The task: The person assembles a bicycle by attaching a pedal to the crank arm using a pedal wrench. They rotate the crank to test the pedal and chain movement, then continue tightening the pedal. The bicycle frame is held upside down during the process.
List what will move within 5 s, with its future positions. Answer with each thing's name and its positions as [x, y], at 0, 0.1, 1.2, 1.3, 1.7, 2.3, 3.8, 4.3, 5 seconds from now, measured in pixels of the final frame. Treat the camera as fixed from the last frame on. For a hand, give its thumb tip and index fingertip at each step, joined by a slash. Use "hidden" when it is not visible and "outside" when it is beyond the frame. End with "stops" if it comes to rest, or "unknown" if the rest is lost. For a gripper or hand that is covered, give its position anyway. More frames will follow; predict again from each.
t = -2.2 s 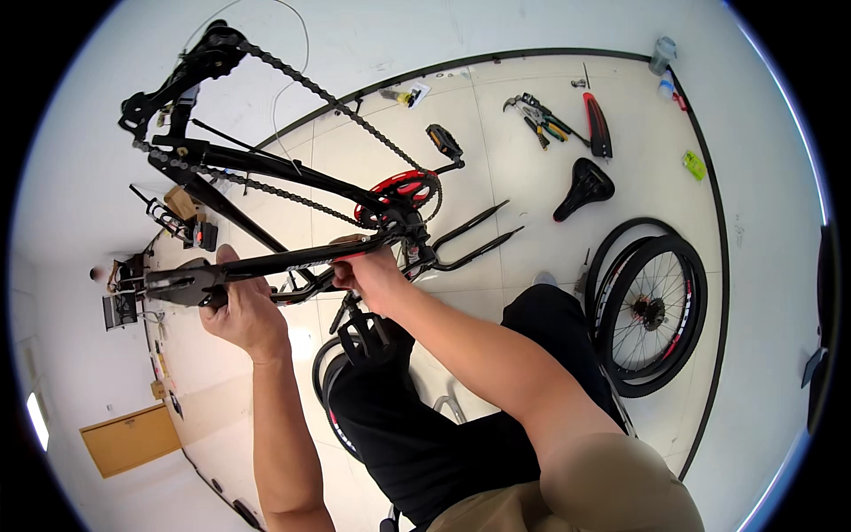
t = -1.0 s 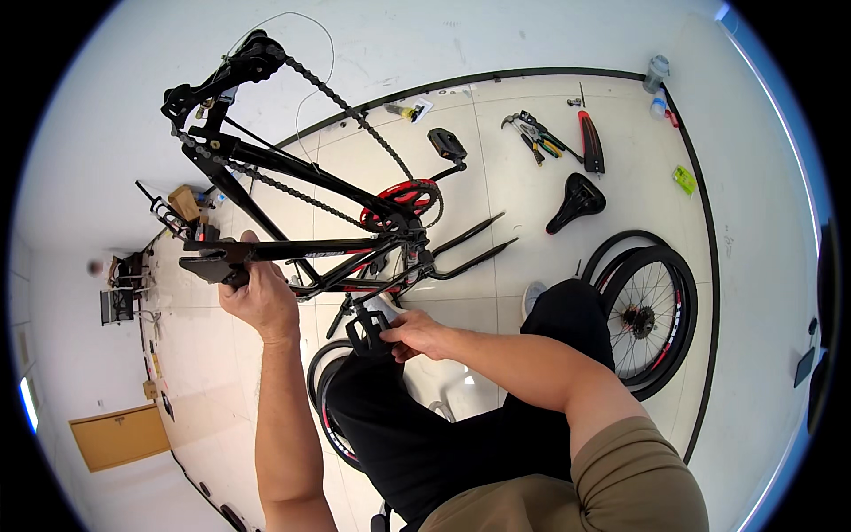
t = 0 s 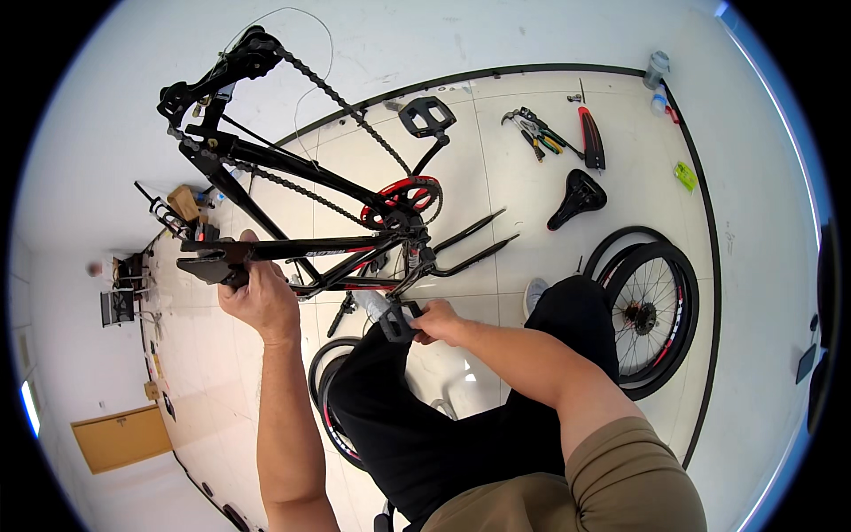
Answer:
black pedal with orange reflector: [400, 321] [405, 319] [462, 291] [467, 288] [481, 279] [496, 268] [520, 241] [513, 243] [521, 239]
left hand: [250, 240]/[254, 231] [250, 240]/[255, 232] [252, 239]/[253, 229] [252, 240]/[254, 229] [259, 238]/[265, 245] [264, 235]/[267, 243] [260, 230]/[264, 238] [256, 230]/[262, 238] [267, 223]/[269, 233]
right hand: [412, 323]/[415, 323] [415, 321]/[419, 322] [470, 302]/[478, 294] [478, 298]/[484, 290] [495, 283]/[499, 277] [509, 271]/[517, 262] [522, 256]/[528, 238] [514, 258]/[519, 238] [520, 254]/[527, 233]

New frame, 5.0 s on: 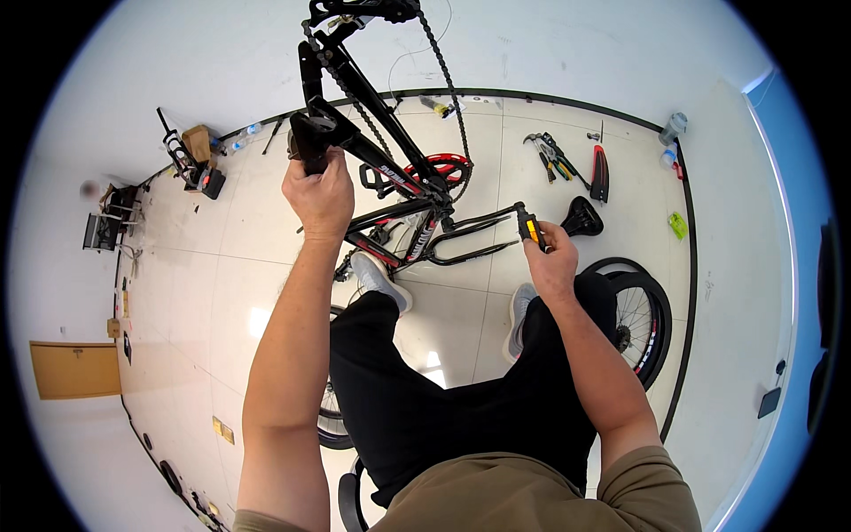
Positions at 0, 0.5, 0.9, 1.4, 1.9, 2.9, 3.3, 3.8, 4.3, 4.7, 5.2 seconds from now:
black bicycle frame: [396, 178] [400, 178] [397, 179] [397, 184] [392, 183] [413, 173] [410, 170] [420, 173] stops
bicycle chain: [453, 101] [446, 101] [447, 100] [447, 99] [440, 98] [447, 123] [466, 121] [480, 112] stops
left hand: [331, 146]/[329, 156] [331, 145]/[329, 154] [330, 146]/[327, 155] [321, 162]/[321, 172] [317, 162]/[322, 157] [310, 163]/[315, 186] [317, 160]/[317, 189] [303, 155]/[303, 186] stops
right hand: [530, 242]/[538, 227] [520, 241]/[530, 224] [524, 238]/[532, 223] [538, 174]/[537, 171] [464, 152]/[466, 148] [475, 159]/[473, 157] [508, 125]/[503, 120] [517, 118]/[512, 113] [517, 118]/[512, 116] [521, 112]/[514, 110] [516, 109]/[508, 107]

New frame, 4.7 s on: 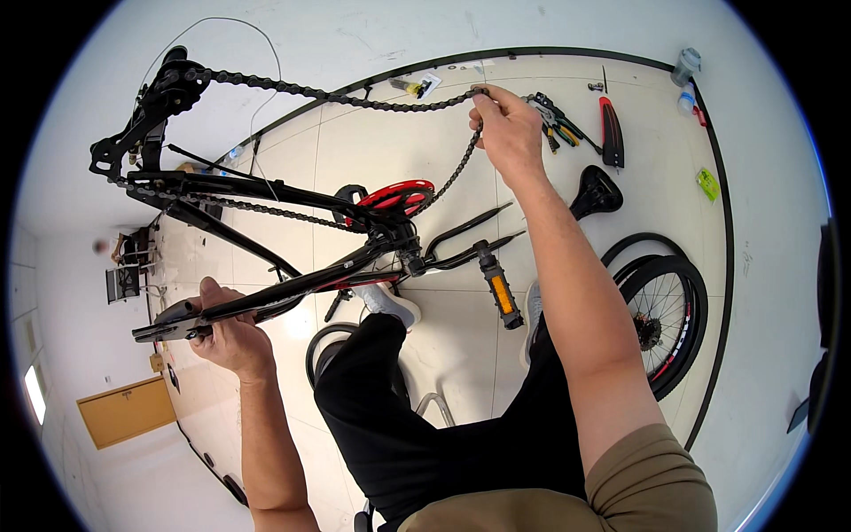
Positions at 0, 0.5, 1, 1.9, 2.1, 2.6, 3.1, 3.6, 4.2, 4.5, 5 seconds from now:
black bicycle frame: [348, 237] [350, 238] [351, 239] [350, 242] [347, 244] [343, 249] [331, 253] [337, 252] [338, 250] [337, 250] [331, 261]
bicycle chain: [425, 108] [421, 116] [412, 121] [372, 144] [368, 147] [363, 148] [364, 153] [360, 154] [378, 134] [362, 141] [394, 119]
right hand: [479, 97]/[471, 94] [468, 96]/[459, 93] [458, 97]/[445, 101] [407, 126]/[393, 141] [397, 134]/[382, 148] [389, 153]/[377, 161] [383, 162]/[373, 167] [384, 173]/[383, 167] [388, 159]/[386, 161] [373, 153]/[378, 164] [390, 136]/[395, 148]

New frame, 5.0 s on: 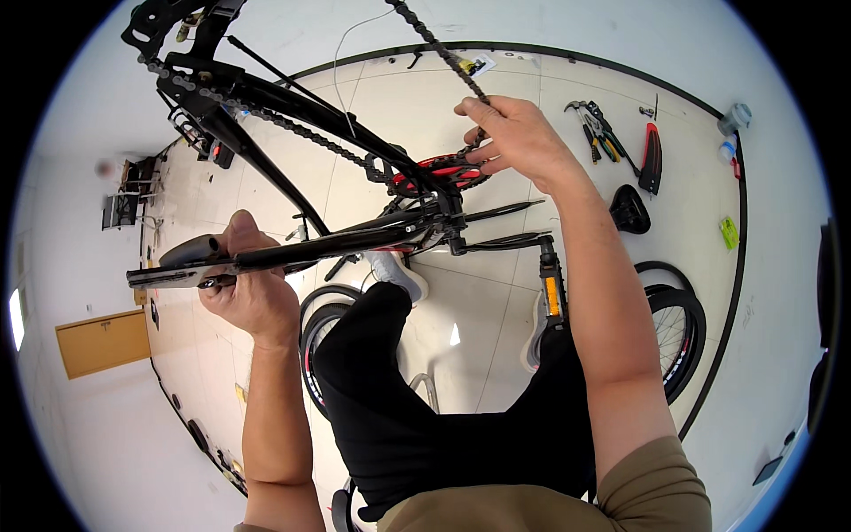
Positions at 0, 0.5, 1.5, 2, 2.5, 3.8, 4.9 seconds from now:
black bicycle frame: [388, 219] [378, 229] [346, 217] [341, 220] [343, 232] [358, 218] [354, 216]
black pedal with orange reflector: [553, 293] [546, 294] [519, 318] [498, 348] [486, 360] [567, 264] [544, 273]
bicycle chain: [473, 88] [437, 95] [435, 73] [375, 117] [345, 111] [359, 87] [373, 103]
left hand: [237, 214]/[253, 252] [249, 217]/[262, 237] [279, 218]/[277, 227] [294, 204]/[271, 187] [305, 187]/[292, 184] [308, 187]/[292, 175] [300, 190]/[288, 183]
right hand: [469, 103]/[463, 118] [458, 95]/[435, 105] [393, 124]/[390, 130] [475, 144]/[475, 118] [463, 313]/[457, 283] [557, 274]/[569, 248] [533, 287]/[552, 259]

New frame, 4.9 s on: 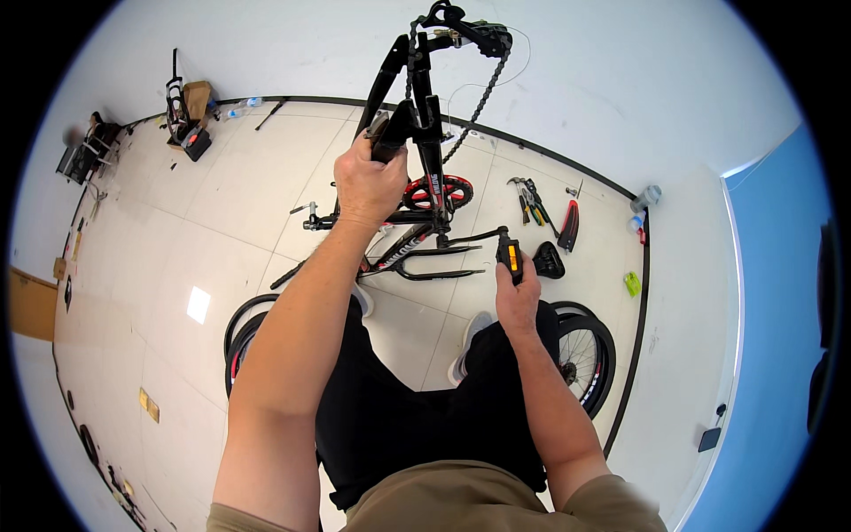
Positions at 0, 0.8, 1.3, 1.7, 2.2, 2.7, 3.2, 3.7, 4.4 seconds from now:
black bicycle frame: [428, 173] [429, 163] [432, 175] [430, 169] [433, 167] [434, 169] [435, 168] [433, 166] [419, 192]
black pedal with orange reflector: [509, 258] [498, 255] [482, 259] [451, 261] [425, 264] [405, 269] [388, 277] [382, 277] [363, 295]
left hand: [402, 144]/[392, 137] [402, 146]/[391, 138] [412, 139]/[402, 130] [416, 140]/[401, 136] [406, 144]/[398, 136] [407, 137]/[392, 136] [407, 141]/[397, 130] [403, 144]/[394, 132] [358, 171]/[352, 188]
right hand: [502, 265]/[513, 251] [489, 264]/[503, 249] [492, 257]/[483, 254] [460, 261]/[452, 254] [433, 265]/[423, 260] [416, 268]/[403, 261] [395, 277]/[387, 276] [393, 282]/[384, 284] [363, 294]/[367, 295]

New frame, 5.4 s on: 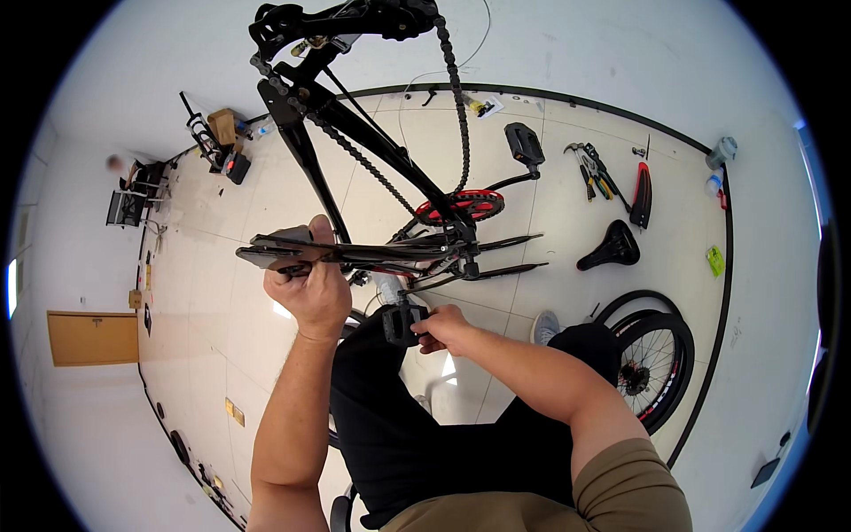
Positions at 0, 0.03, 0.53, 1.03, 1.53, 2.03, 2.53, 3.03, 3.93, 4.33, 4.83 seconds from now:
black bicycle frame: [410, 237] [410, 237] [409, 234] [408, 233] [409, 233] [409, 232] [410, 230] [413, 232] [395, 217] [399, 213] [400, 229]
black pedal with orange reflector: [404, 323] [404, 323] [417, 320] [413, 321] [419, 319] [415, 321] [419, 319] [415, 319] [415, 319] [420, 317] [459, 311]
bicycle chain: [463, 126] [464, 127] [450, 121] [456, 132] [450, 130] [456, 130] [458, 128] [459, 134] [422, 137] [431, 128] [463, 138]
left hand: [324, 226]/[318, 245] [323, 225]/[318, 245] [323, 223]/[320, 243] [312, 219]/[322, 236] [320, 221]/[321, 237] [317, 221]/[321, 235] [315, 217]/[320, 230] [321, 220]/[325, 231] [352, 196]/[330, 182] [352, 200]/[330, 191] [330, 206]/[327, 211]
right hand: [413, 327]/[419, 325] [413, 328]/[419, 325] [433, 322]/[430, 320] [426, 319]/[425, 320] [430, 319]/[430, 318] [422, 321]/[422, 321] [423, 319]/[426, 320] [421, 318]/[425, 322] [420, 318]/[427, 320] [424, 317]/[430, 319] [455, 312]/[465, 311]

